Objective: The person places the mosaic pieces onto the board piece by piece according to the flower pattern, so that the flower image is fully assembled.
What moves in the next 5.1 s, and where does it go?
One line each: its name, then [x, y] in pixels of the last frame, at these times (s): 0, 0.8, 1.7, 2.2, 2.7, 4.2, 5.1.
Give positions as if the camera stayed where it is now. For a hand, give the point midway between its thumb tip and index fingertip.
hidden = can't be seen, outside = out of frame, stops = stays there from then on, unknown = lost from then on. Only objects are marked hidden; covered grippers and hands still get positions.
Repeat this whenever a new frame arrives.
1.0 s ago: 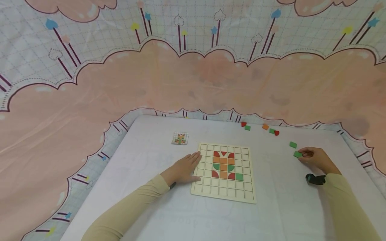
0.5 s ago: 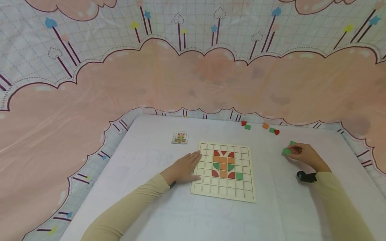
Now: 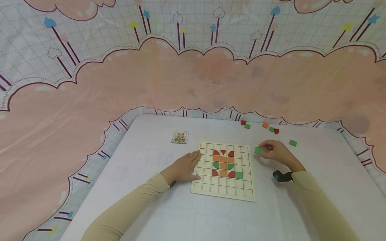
green square tile: [259, 151] [221, 163] [209, 169] stops
right hand: [255, 152] [219, 164] [206, 171] [206, 171] [214, 166] [259, 128] [246, 125]

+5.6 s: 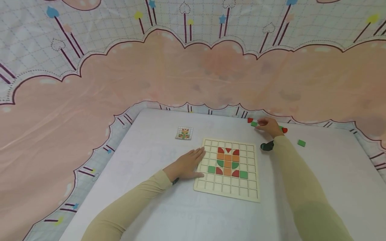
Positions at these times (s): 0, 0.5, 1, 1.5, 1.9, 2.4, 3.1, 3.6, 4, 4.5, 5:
green square tile: [254, 124] [254, 125] [255, 128] [256, 132] [256, 132] [255, 135] [237, 160] [227, 176] [227, 178] stops
right hand: [252, 125] [251, 127] [252, 129] [253, 133] [252, 133] [251, 136] [234, 162] [225, 178] stops

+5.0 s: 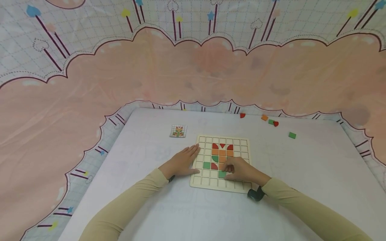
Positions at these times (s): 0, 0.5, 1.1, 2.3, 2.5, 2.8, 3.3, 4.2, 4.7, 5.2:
orange square tile: [264, 118] [264, 118] [264, 118] [263, 118] [261, 121] [258, 124] [257, 129] [257, 136] [257, 137] [254, 139]
right hand: [219, 176] [223, 170] [250, 136] [259, 121] [256, 122] [253, 125] [252, 130] [254, 137] [255, 138] [251, 140]

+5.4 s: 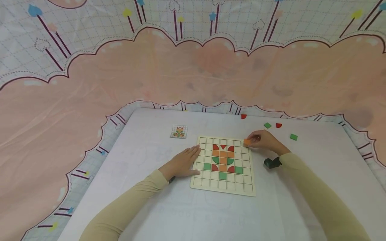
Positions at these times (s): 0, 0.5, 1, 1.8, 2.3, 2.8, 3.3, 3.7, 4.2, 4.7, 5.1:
orange square tile: [247, 143] [222, 157] [210, 170] [214, 173] stops
right hand: [243, 144] [219, 159] [207, 171] [211, 175] [212, 176] [212, 175] [214, 172] [218, 168] stops

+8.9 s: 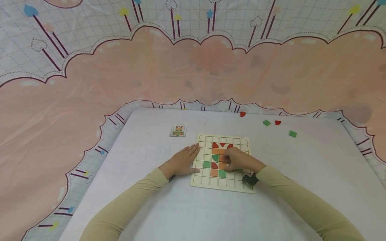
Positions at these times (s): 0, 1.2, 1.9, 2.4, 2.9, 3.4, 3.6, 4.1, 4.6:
orange square tile: [222, 165] [231, 173] stops
green square tile: [293, 134] [293, 134] [293, 134] [293, 134] [293, 134] [293, 134] [293, 134] [287, 137] [256, 144]
right hand: [220, 167] [228, 174] [231, 170] [253, 147] [280, 133] [288, 133] [287, 134] [282, 137] [253, 145]

